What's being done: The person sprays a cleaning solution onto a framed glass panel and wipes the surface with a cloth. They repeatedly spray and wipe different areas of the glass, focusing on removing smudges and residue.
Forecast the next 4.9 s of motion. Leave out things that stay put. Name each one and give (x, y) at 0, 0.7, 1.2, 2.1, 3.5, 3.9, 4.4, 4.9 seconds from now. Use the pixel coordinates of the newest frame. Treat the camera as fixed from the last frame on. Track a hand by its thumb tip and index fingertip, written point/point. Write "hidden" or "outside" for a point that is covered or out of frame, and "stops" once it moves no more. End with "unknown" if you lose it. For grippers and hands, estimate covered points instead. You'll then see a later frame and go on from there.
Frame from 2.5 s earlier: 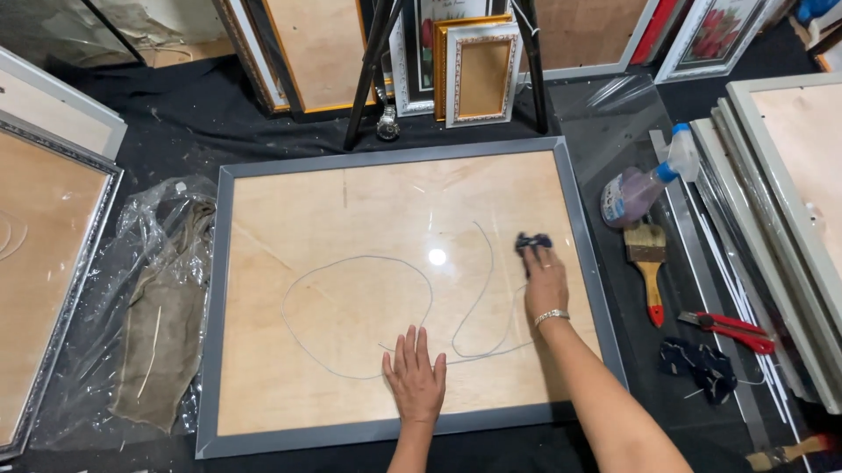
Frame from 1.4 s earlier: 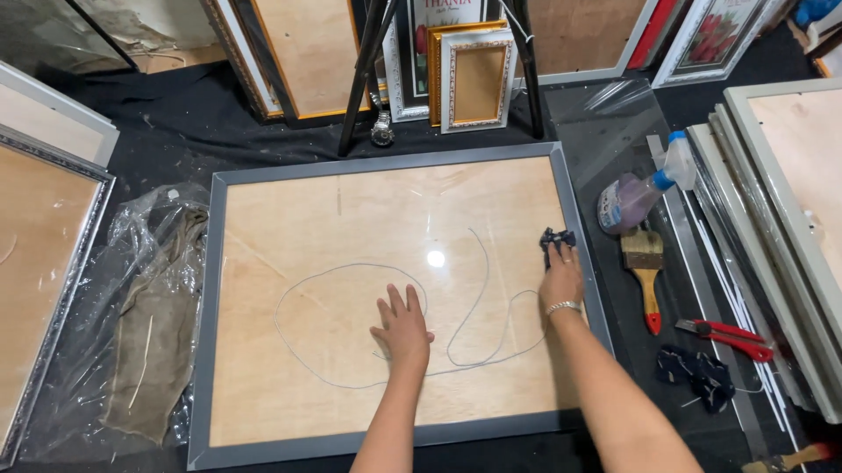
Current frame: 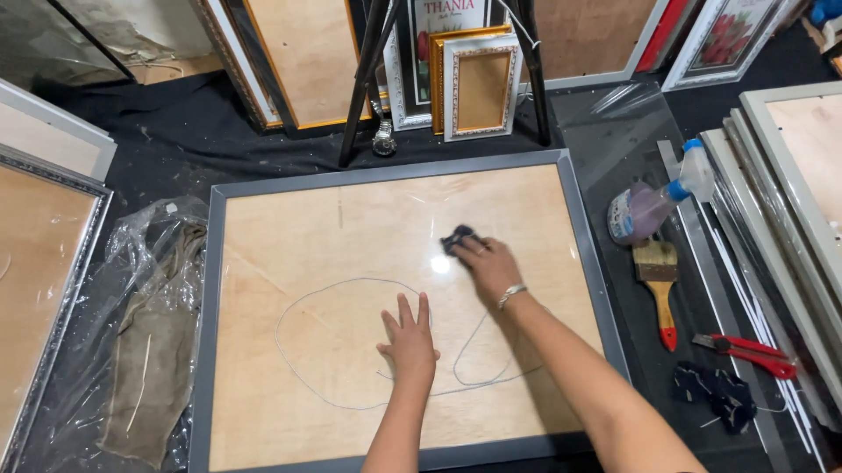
dark navy cloth: (458, 239) (532, 213) (493, 206) (429, 191) (547, 199) (573, 285) (550, 178) (513, 175)
right hand: (472, 261)/(454, 247) (536, 240)/(523, 216) (490, 225)/(483, 213) (436, 212)/(424, 197) (553, 212)/(548, 199) (572, 301)/(569, 280) (550, 196)/(551, 177) (502, 179)/(503, 175)

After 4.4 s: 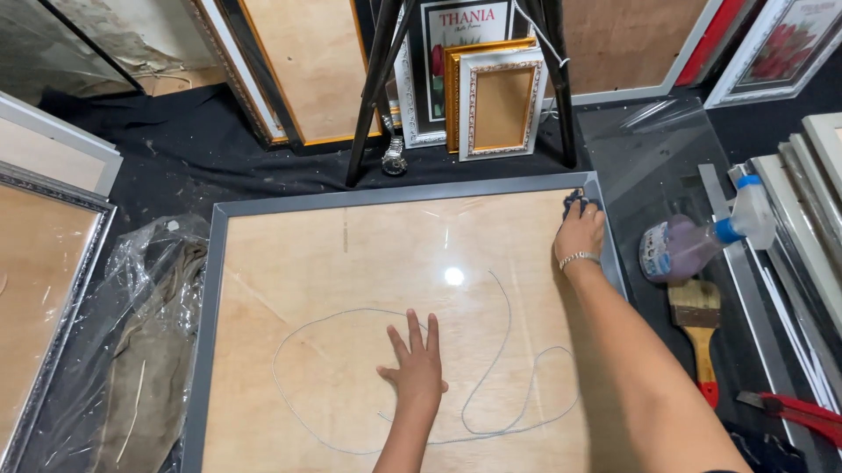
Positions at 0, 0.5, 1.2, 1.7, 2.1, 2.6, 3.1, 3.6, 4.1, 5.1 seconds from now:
dark navy cloth: (578, 201) (536, 197) (506, 197) (508, 200) (454, 230) (564, 193) (422, 206) (579, 191) (454, 244) (472, 314)
right hand: (578, 222)/(579, 201) (524, 202)/(526, 196) (507, 220)/(498, 199) (508, 226)/(502, 201) (475, 263)/(448, 233) (548, 211)/(557, 195) (439, 235)/(422, 209) (582, 210)/(577, 193) (459, 276)/(450, 242) (486, 337)/(468, 315)

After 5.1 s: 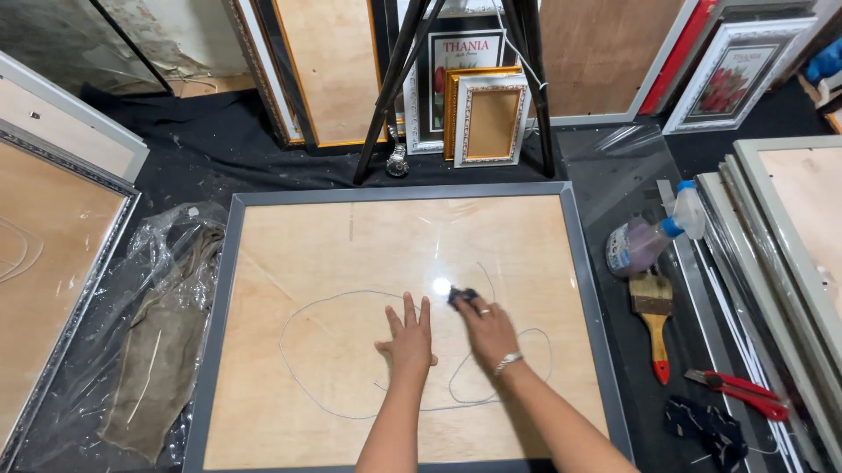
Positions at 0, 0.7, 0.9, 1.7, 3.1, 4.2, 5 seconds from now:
dark navy cloth: (462, 297) (459, 304) (460, 281) (458, 361) (474, 329) (530, 337) (475, 340)
left hand: (432, 365)/(425, 301) (431, 365)/(426, 303) (431, 365)/(425, 303) (436, 363)/(423, 297) (432, 364)/(425, 301) (434, 364)/(426, 304) (480, 447)/(459, 368)
right hand: (474, 317)/(458, 298) (463, 322)/(451, 305) (462, 302)/(452, 288) (466, 375)/(448, 351) (479, 350)/(465, 333) (525, 361)/(513, 340) (487, 364)/(478, 335)

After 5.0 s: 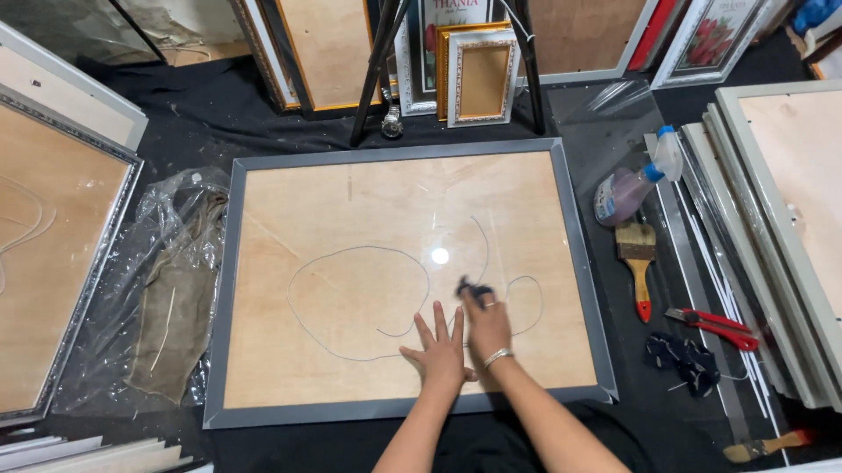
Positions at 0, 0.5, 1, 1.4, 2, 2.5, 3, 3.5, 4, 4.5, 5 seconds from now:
dark navy cloth: (474, 290) (511, 257) (514, 247) (479, 250) (441, 306) (441, 309) (460, 294) (496, 274) (454, 283) (439, 305) (486, 322)
left hand: (478, 380)/(458, 312) (475, 390)/(460, 314) (471, 382)/(458, 309) (478, 388)/(447, 316) (475, 386)/(436, 317) (474, 385)/(434, 319) (477, 387)/(432, 320) stops
right hand: (485, 312)/(476, 286) (512, 277)/(508, 261) (513, 267)/(508, 254) (494, 269)/(473, 257) (465, 323)/(442, 313) (463, 329)/(443, 310) (483, 318)/(457, 299) (509, 296)/(486, 272) (473, 309)/(454, 285) (460, 322)/(441, 298) (500, 339)/(474, 320)

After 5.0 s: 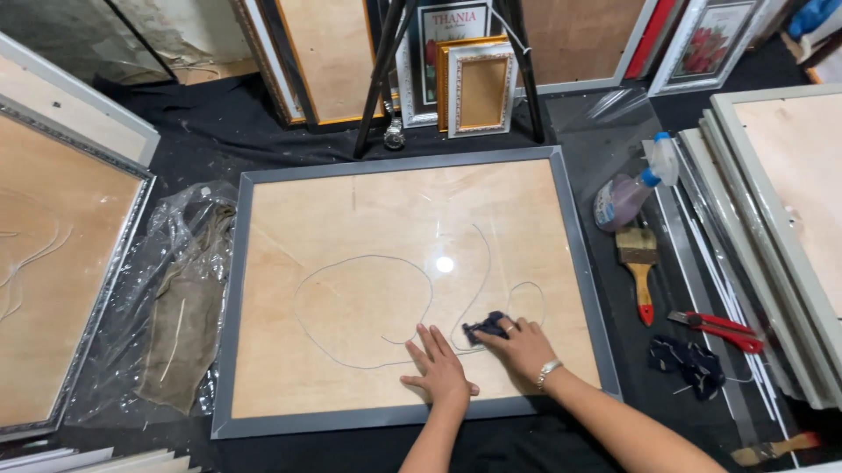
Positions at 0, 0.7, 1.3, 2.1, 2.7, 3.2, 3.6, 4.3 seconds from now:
dark navy cloth: (485, 327) (563, 324) (563, 324) (563, 324) (509, 322) (438, 337) (409, 328) (464, 277)
spray bottle with blue nozzle: (626, 197) (629, 201) (549, 349) (630, 199) stops
left hand: (479, 388)/(429, 328) (481, 391)/(430, 329) (478, 391)/(430, 328) (478, 389)/(428, 326) (480, 389)/(430, 327) (470, 391)/(433, 330) (447, 369)/(419, 334) (472, 391)/(421, 332)
right hand: (501, 345)/(475, 327) (644, 166)/(653, 167) (506, 331)/(512, 329) (631, 169)/(647, 167) (516, 331)/(506, 308) (456, 343)/(445, 325) (434, 340)/(426, 323) (477, 295)/(470, 285)

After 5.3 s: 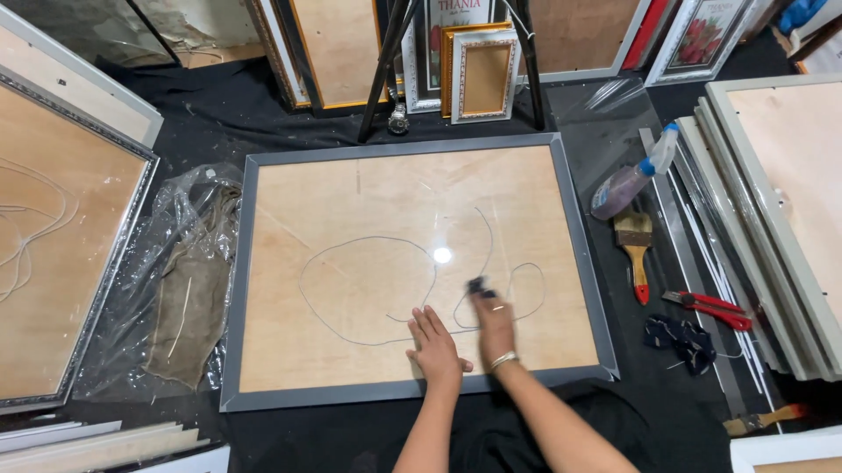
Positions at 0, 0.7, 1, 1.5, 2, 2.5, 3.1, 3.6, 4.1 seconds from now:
dark navy cloth: (478, 288) (453, 328) (531, 287) (536, 310) (501, 335) (455, 350) (512, 350) (448, 346) (484, 359)
left hand: (461, 356)/(423, 308) (444, 353)/(423, 308) (455, 371)/(423, 308) (455, 371)/(421, 309) (454, 367)/(421, 306) (446, 363)/(423, 307) (456, 368)/(422, 308) (445, 363)/(420, 306) (447, 369)/(425, 306)
right hand: (496, 308)/(488, 286) (455, 333)/(446, 325) (534, 297)/(531, 287) (546, 308)/(537, 302) (512, 321)/(504, 320) (463, 340)/(458, 340) (512, 326)/(507, 331) (453, 350)/(452, 343) (490, 331)/(485, 332)

